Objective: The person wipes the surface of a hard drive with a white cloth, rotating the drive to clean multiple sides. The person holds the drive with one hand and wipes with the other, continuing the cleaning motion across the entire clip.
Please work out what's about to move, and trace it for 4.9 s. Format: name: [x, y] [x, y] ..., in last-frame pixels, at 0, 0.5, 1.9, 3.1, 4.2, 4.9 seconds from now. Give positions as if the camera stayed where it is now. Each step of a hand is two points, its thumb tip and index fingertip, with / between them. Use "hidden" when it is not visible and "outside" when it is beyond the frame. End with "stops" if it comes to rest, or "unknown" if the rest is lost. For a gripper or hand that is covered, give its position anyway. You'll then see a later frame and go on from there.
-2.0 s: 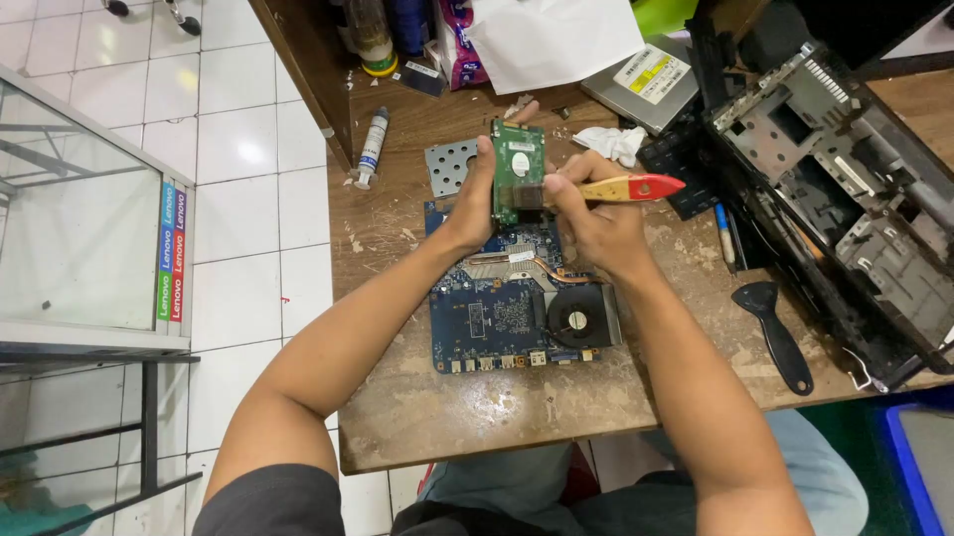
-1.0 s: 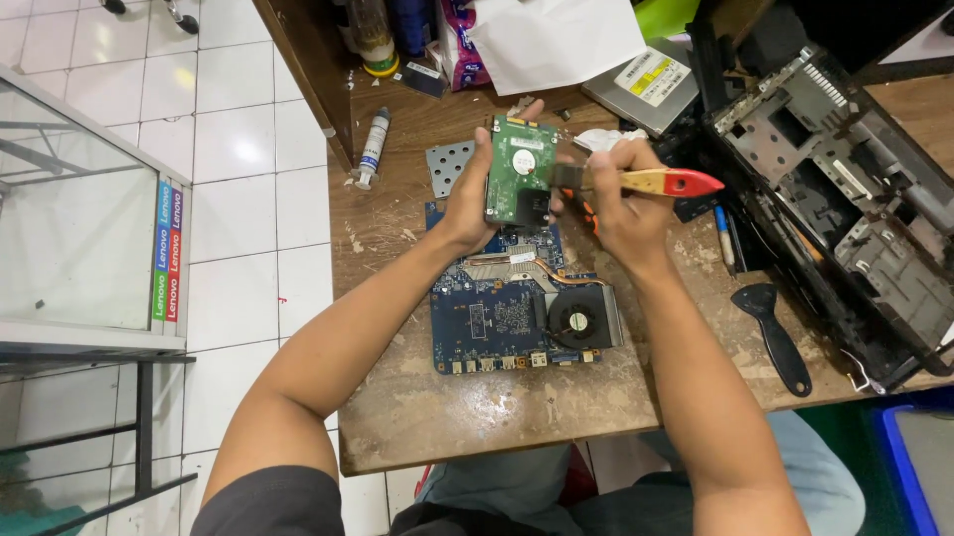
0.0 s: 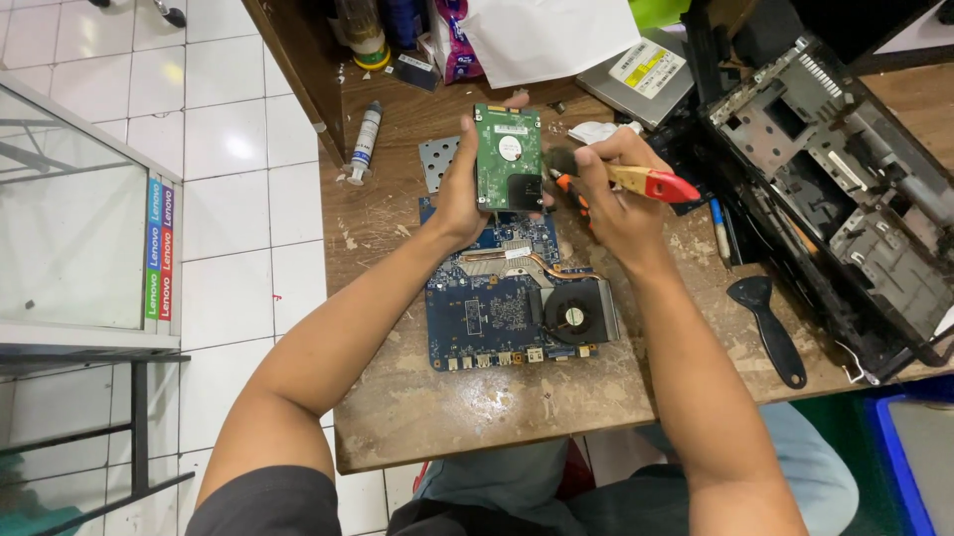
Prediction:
laptop hard drive: [508, 158] [518, 170] [508, 157] [518, 175] [531, 191] [530, 194]
red-tipped wooden paintbrush: [623, 176] [640, 178] [590, 169] hidden hidden hidden
crumpled white cloth: [599, 132] [599, 132] [606, 140] [580, 185] [571, 187] [570, 189]
left hand: [464, 114]/[519, 99] [478, 124]/[546, 100] [516, 146]/[523, 103] [516, 129]/[535, 114] [502, 162]/[549, 136] [500, 167]/[546, 141]
right hand: [579, 147]/[584, 158] [607, 148]/[596, 159] [621, 163]/[613, 143] [546, 182]/[553, 172] [538, 178]/[576, 164] [537, 182]/[572, 175]

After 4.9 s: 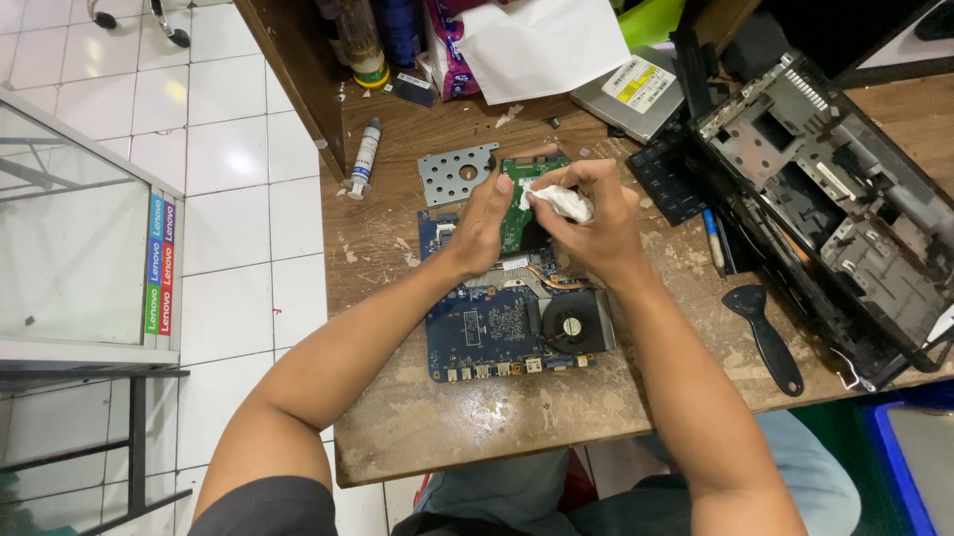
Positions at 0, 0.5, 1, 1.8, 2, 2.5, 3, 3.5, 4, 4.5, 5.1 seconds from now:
laptop hard drive: [526, 205] [525, 202] [530, 199] [534, 199] [537, 196] [546, 200] [536, 203] [537, 199] [539, 197] [531, 195] [539, 194]
left hand: [496, 180]/[541, 155] [492, 175]/[537, 150] [504, 169]/[558, 141] [509, 165]/[544, 139] [548, 176]/[566, 167] [552, 167]/[566, 171] [533, 165]/[565, 151] [508, 167]/[524, 158] [503, 173]/[532, 162] [510, 155]/[542, 141] [501, 148]/[568, 155]
right hand: [532, 194]/[566, 187] [529, 199]/[561, 194] [545, 189]/[575, 190] [540, 193]/[561, 195] [543, 189]/[564, 190] [543, 189]/[560, 189] [539, 192]/[559, 190] [550, 181]/[574, 184] [545, 194]/[567, 194] [547, 188]/[565, 190] [545, 198]/[560, 196]

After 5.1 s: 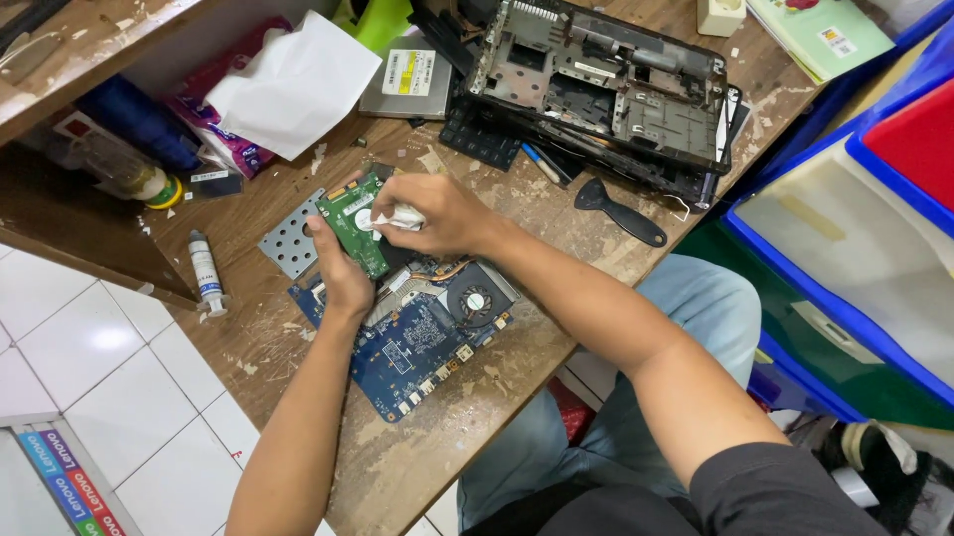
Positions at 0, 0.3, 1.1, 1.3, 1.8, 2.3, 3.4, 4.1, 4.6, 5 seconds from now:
laptop hard drive: [362, 228] [362, 228] [372, 233] [371, 236] [371, 230] [378, 223] [373, 216] [365, 221] [378, 245] [373, 243]
crumpled white cloth: [400, 219] [399, 221] [405, 209] [397, 223] [403, 208] [410, 197] [409, 212] [418, 181] [417, 206] [418, 212]
left hand: [299, 212]/[367, 181] [295, 210]/[362, 186] [318, 211]/[372, 182] [328, 216]/[367, 192] [344, 218]/[375, 171] [346, 213]/[361, 163] [346, 205]/[351, 161] [351, 203]/[364, 182] [368, 207]/[371, 196] [361, 204]/[365, 194]
right hand: [376, 225]/[385, 216] [374, 225]/[382, 217] [375, 217]/[387, 210] [370, 230]/[381, 224] [381, 214]/[397, 208] [374, 197]/[393, 199] [373, 219]/[374, 220] [389, 181]/[394, 171] [376, 213]/[381, 209] [379, 211]/[383, 216]

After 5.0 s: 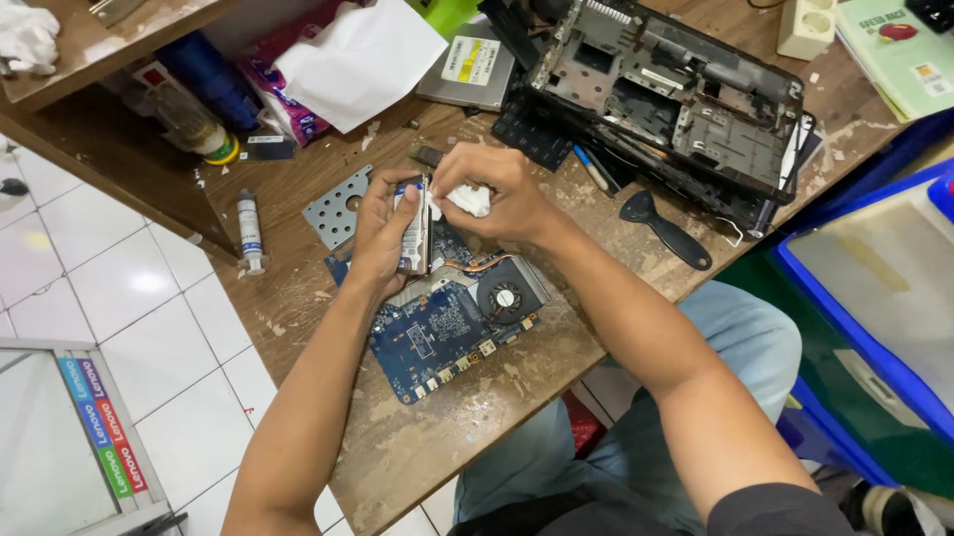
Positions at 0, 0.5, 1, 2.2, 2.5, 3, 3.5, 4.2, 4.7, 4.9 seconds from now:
crumpled white cloth: [467, 199] [468, 188] [464, 200] [455, 219] [460, 214] [458, 213] [459, 205] [449, 229] [457, 216] [446, 235]
left hand: [409, 185]/[414, 175] [414, 187]/[414, 176] [414, 189]/[413, 176] [401, 181]/[401, 169] [411, 185]/[410, 171] [412, 186]/[409, 169] [410, 185]/[412, 170] [398, 179]/[399, 165] [408, 184]/[412, 170] [392, 177]/[398, 165]
right hand: [428, 193]/[431, 199] [433, 181]/[436, 185] [429, 192]/[430, 196] [416, 213]/[419, 218] [420, 208]/[419, 213] [422, 209]/[424, 210] [423, 201]/[424, 203] [410, 230]/[411, 231] [422, 214]/[421, 214] [410, 234]/[410, 238]

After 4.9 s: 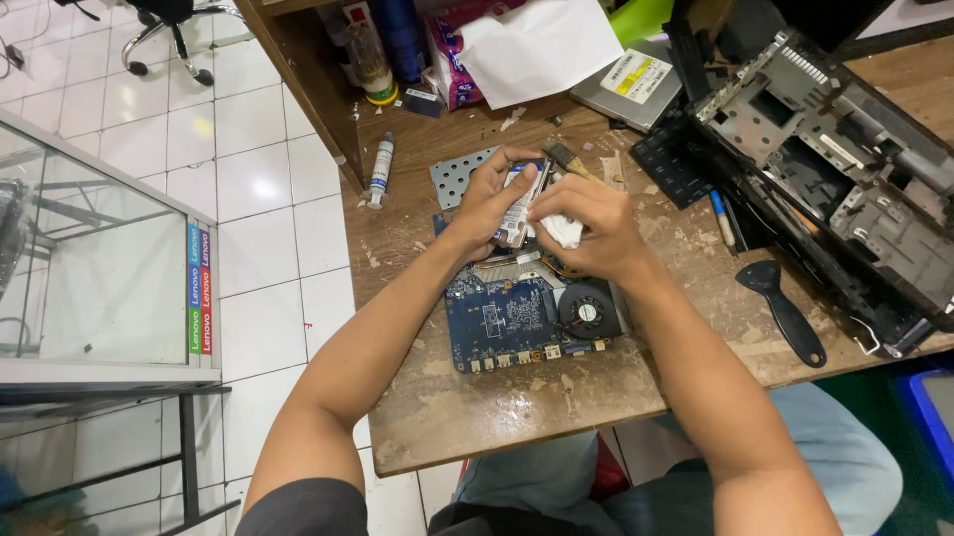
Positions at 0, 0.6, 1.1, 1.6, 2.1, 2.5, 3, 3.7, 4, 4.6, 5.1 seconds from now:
crumpled white cloth: [560, 229] [575, 216] [571, 219] [561, 228] [553, 236] [557, 237] [564, 230] [557, 238] [569, 229] [563, 233] [585, 214]
left hand: [527, 160]/[534, 152] [539, 169]/[545, 161] [535, 164]/[542, 158] [532, 157]/[539, 152] [525, 154]/[532, 149] [525, 153]/[529, 151] [532, 162]/[535, 159] [528, 152]/[532, 157] [529, 152]/[532, 156] [531, 154]/[534, 158] [549, 173]/[552, 169]
right hand: [527, 217]/[526, 220] [542, 203]/[544, 204] [538, 205]/[536, 207] [532, 216]/[527, 219] [523, 226]/[519, 228] [523, 227]/[521, 231] [530, 219]/[527, 220] [522, 231]/[521, 233] [535, 216]/[537, 223] [528, 223]/[528, 228] [551, 205]/[552, 205]

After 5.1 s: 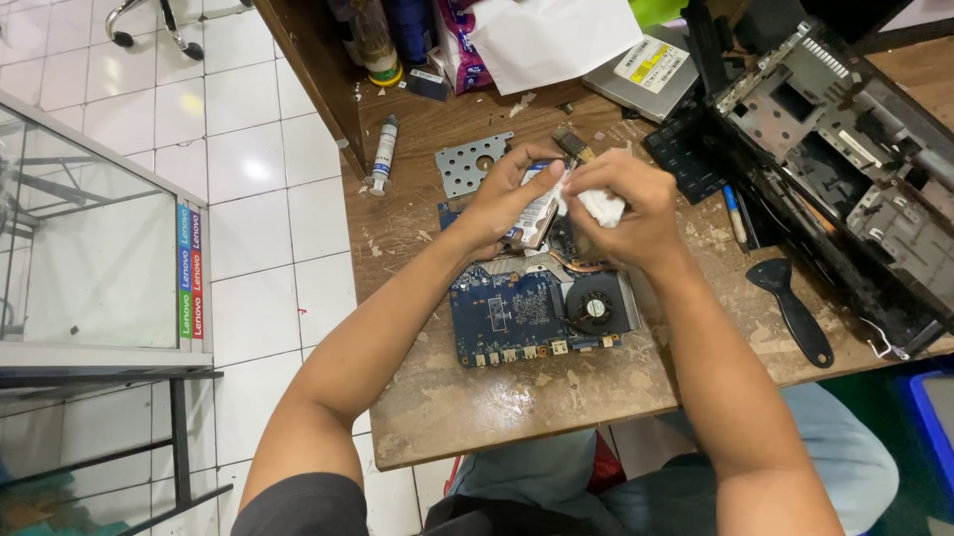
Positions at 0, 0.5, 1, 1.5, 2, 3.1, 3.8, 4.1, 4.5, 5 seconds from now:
laptop hard drive: [538, 204] [542, 211] [540, 209] [543, 205] [517, 163] [550, 188] [546, 193] [545, 188] [544, 190] [542, 202]
crumpled white cloth: [599, 205] [610, 202] [597, 219] [625, 172] [617, 173] [632, 178] [635, 180] [645, 174] [638, 180] [631, 192]
left hand: [561, 162]/[562, 157] [558, 159]/[564, 162] [557, 160]/[563, 163] [552, 159]/[554, 157] [531, 133]/[515, 140] [563, 190]/[558, 175] [559, 181]/[544, 174] [549, 176]/[542, 166] [537, 177]/[539, 161] [538, 189]/[539, 179]
right hand: [563, 195]/[565, 195] [574, 181]/[577, 187] [560, 205]/[562, 210] [606, 147]/[608, 145] [591, 149]/[603, 153] [595, 153]/[604, 151] [595, 159]/[606, 155] [610, 150]/[623, 149] [598, 159]/[614, 158] [594, 167]/[598, 171]

